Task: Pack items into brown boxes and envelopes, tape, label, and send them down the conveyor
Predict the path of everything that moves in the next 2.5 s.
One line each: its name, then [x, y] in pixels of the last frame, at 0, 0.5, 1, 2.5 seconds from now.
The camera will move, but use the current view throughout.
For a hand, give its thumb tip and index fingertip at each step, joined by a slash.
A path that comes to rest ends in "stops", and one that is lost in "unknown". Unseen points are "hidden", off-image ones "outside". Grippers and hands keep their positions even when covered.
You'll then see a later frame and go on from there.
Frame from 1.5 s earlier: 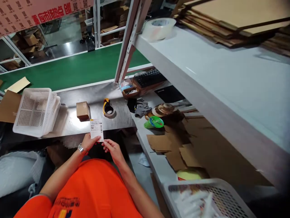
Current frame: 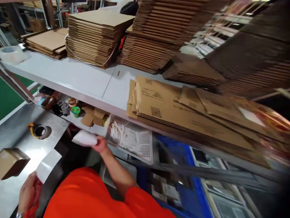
white shipping label: [48, 165] [60, 158] [33, 167] [15, 160]
left hand: [40, 167]/[40, 174] [56, 156]/[56, 156] [45, 172]/[44, 174] outside

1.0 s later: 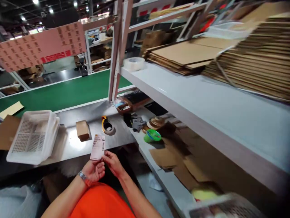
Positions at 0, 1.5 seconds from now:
white shipping label: [98, 147] [84, 129]
left hand: [101, 159]/[101, 160] [69, 146]/[69, 147]
right hand: [102, 155]/[103, 157] [86, 130]/[90, 127]

